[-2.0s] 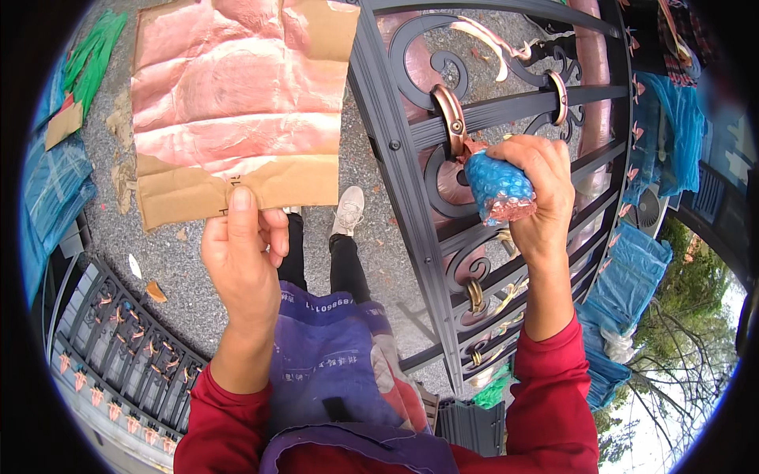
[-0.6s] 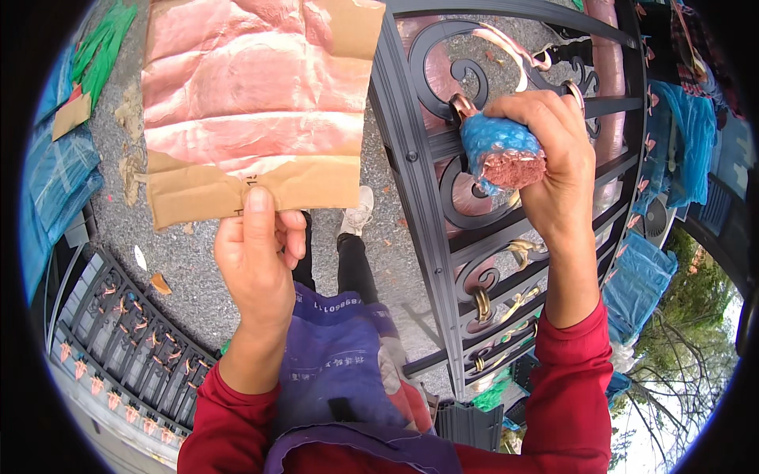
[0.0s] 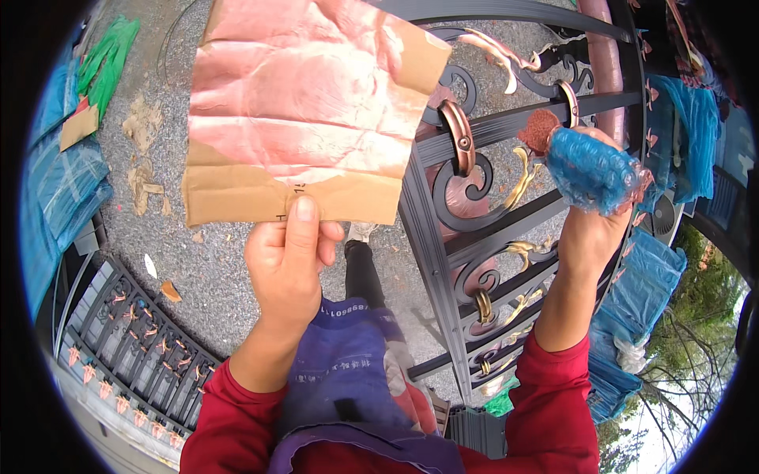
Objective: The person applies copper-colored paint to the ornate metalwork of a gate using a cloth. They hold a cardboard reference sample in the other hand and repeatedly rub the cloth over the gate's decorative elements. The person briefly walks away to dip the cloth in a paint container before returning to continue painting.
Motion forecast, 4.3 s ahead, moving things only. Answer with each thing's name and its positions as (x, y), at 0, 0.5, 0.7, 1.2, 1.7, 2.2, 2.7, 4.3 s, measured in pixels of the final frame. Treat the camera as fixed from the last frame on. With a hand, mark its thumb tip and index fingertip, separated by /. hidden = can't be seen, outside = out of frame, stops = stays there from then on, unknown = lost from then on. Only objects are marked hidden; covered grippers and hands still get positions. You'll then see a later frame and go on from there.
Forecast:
cardboard sheet smeared with copper paint: (306, 116) (384, 134) (308, 118) (261, 128) (265, 115) (296, 113) (314, 105) (360, 108)
painting cloth wrapped in blue plastic: (587, 167) (457, 192) (548, 173) (518, 119) (538, 157) (485, 192) (570, 182) (537, 177)
left hand: (300, 201)/(333, 225) (382, 239)/(389, 256) (305, 211)/(339, 239) (266, 214)/(300, 231) (264, 198)/(305, 222) (289, 195)/(328, 223) (305, 192)/(346, 219) (356, 169)/(383, 201)
right hand: (574, 166)/(577, 141) (478, 203)/(469, 161) (533, 199)/(537, 167) (527, 142)/(516, 103) (529, 171)/(530, 132) (477, 193)/(489, 163) (556, 189)/(563, 169) (543, 193)/(533, 159)

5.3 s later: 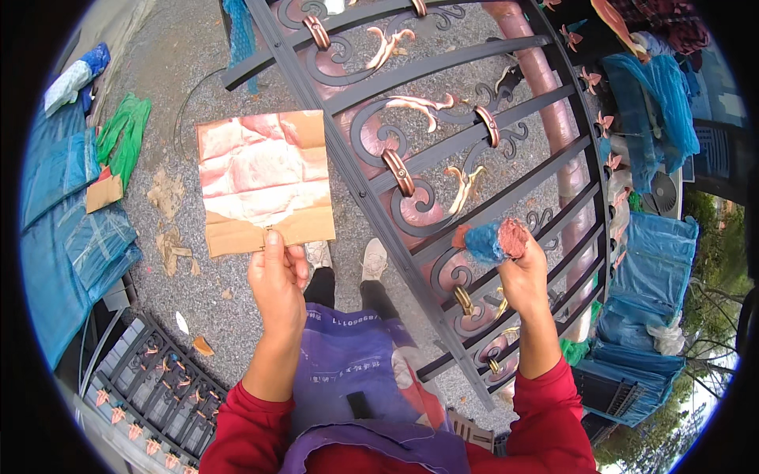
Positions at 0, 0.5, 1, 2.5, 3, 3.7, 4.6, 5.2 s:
cardboard sheet smeared with copper paint: (264, 181) (209, 229) (206, 229) (498, 69) (515, 336) (477, 443) (487, 460) (472, 470)
painting cloth wrapped in blue plastic: (490, 241) (413, 331) (475, 338) (433, 369) (387, 448) outside outside outside
left hand: (267, 233)/(292, 252) (211, 278)/(225, 289) (213, 282)/(228, 293) (458, 91)/(436, 134) (475, 354)/(451, 361) (462, 442)/(449, 442) (488, 453)/(481, 451) (473, 464)/(465, 462)
right hand: (501, 259)/(489, 234) (422, 348)/(429, 324) (476, 358)/(487, 338) (416, 382)/(446, 365) (377, 455)/(402, 448) outside outside outside

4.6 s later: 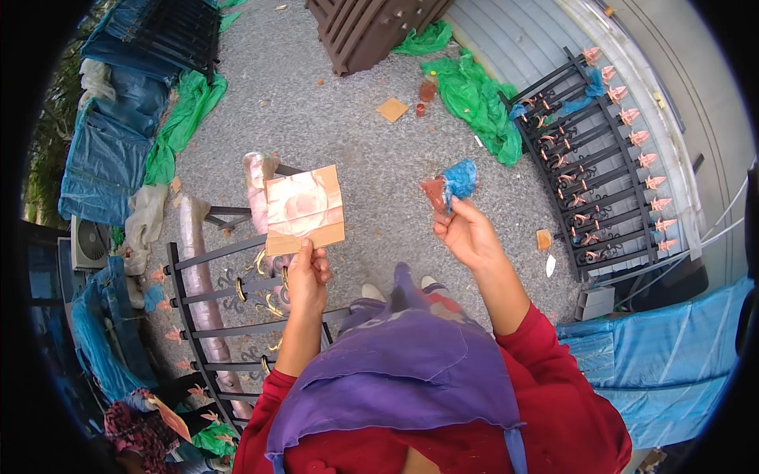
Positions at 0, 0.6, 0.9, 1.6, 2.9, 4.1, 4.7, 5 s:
cardboard sheet smeared with copper paint: (305, 210) (325, 180) (354, 139) (415, 44) outside outside (352, 2) outside
painting cloth wrapped in blue plastic: (452, 185) (489, 179) (498, 135) (477, 83) (468, 8) (408, 6) (408, 11) (421, 6)
left hand: (304, 241)/(313, 248) (323, 211)/(332, 220) (353, 167)/(362, 177) (407, 63)/(413, 80) (423, 2)/(428, 11) (368, 2)/(375, 13) (366, 10)/(376, 18) (398, 3)/(401, 10)
right hand: (454, 197)/(446, 194) (488, 192)/(482, 185) (504, 147)/(490, 140) (477, 81)/(476, 75) (461, 10)/(456, 9) (412, 9)/(405, 11) (412, 13)/(405, 16) (424, 9)/(420, 9)

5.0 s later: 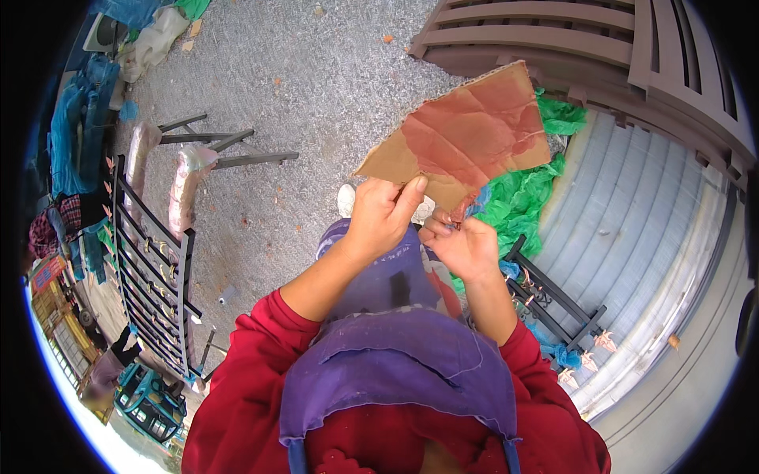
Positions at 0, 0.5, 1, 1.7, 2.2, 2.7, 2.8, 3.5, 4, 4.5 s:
cardboard sheet smeared with copper paint: (465, 136) (454, 135) (402, 154) (382, 160) (386, 167) (392, 178) (393, 175) (396, 176) (384, 168) (386, 170)
painting cloth wrapped in blue plastic: (473, 203) (460, 206) (427, 190) (421, 190) (428, 192) (423, 209) (417, 214) (428, 196) (423, 200) (413, 205)
left hand: (423, 183)/(415, 194) (425, 169)/(415, 179) (383, 188)/(378, 200) (377, 182)/(381, 194) (383, 185)/(388, 196) (389, 193)/(390, 199) (391, 190)/(393, 197) (392, 192)/(395, 200) (383, 185)/(388, 193) (382, 187)/(388, 195)
right hand: (466, 217)/(460, 211) (459, 219)/(454, 212) (422, 200)/(419, 200) (414, 195)/(414, 188) (420, 198)/(423, 190) (415, 213)/(417, 205) (416, 214)/(418, 207) (423, 202)/(422, 196) (415, 203)/(421, 198) (409, 208)/(411, 202)

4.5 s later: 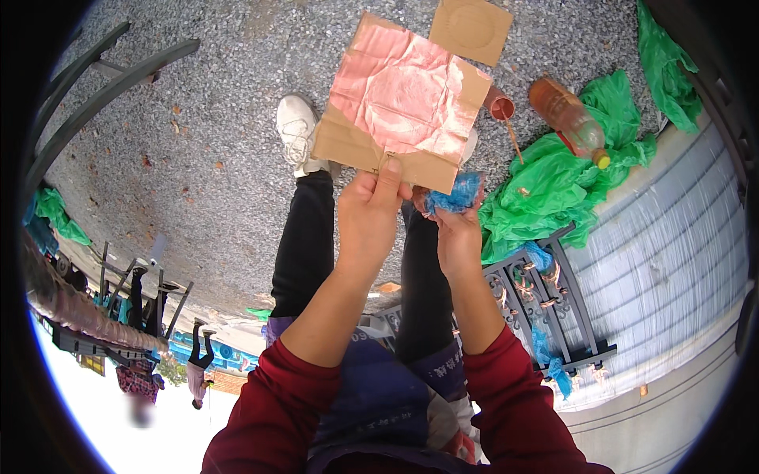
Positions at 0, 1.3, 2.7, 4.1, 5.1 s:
cardboard sheet smeared with copper paint: (403, 103) (420, 109) (401, 90) (408, 83) (475, 106)
painting cloth wrapped in blue plastic: (452, 194) (525, 154) (409, 140) (414, 136) (456, 163)
small copper paint cup with stick: (498, 104) (498, 104) (498, 104) (512, 114) (519, 151)
left hand: (387, 158)/(400, 184) (410, 162)/(413, 185) (391, 145)/(402, 156) (402, 143)/(406, 153) (442, 167)/(437, 168)
right hand: (443, 203)/(449, 183) (517, 176)/(528, 148) (442, 193)/(446, 173) (500, 123)/(522, 100) (522, 174)/(539, 132)

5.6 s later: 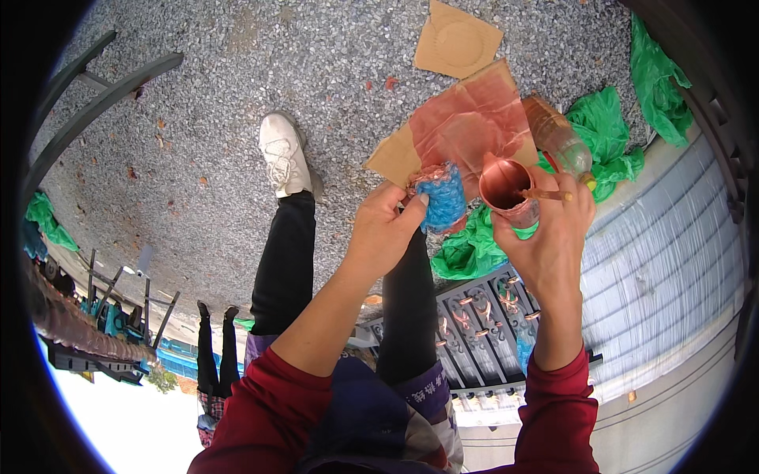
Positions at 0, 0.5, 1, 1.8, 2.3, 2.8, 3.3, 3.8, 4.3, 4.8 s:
cardboard sheet smeared with copper paint: (463, 137) (458, 139) (431, 117) (409, 111) (399, 95) (275, 212) hidden hidden hidden outside
painting cloth wrapped in blue plastic: (438, 197) (436, 199) (419, 185) (398, 177) (387, 162) (285, 332) hidden hidden hidden outside
small copper paint cup with stick: (509, 191) (517, 210) (533, 196) (506, 122) stops
left hand: (423, 201)/(419, 196) (420, 199)/(422, 197) (406, 183)/(412, 188) (386, 179)/(393, 182) (373, 163)/(376, 180) (260, 338)/(274, 353) unknown
right hand: (510, 215)/(530, 171) (515, 231)/(537, 186) (502, 208)/(551, 180) (493, 116)/(511, 120) (465, 164)/(490, 139) (500, 306)/(543, 253) (504, 395)/(548, 357) (429, 369)/(431, 354) (531, 364)/(525, 340) (434, 367)/(430, 357)

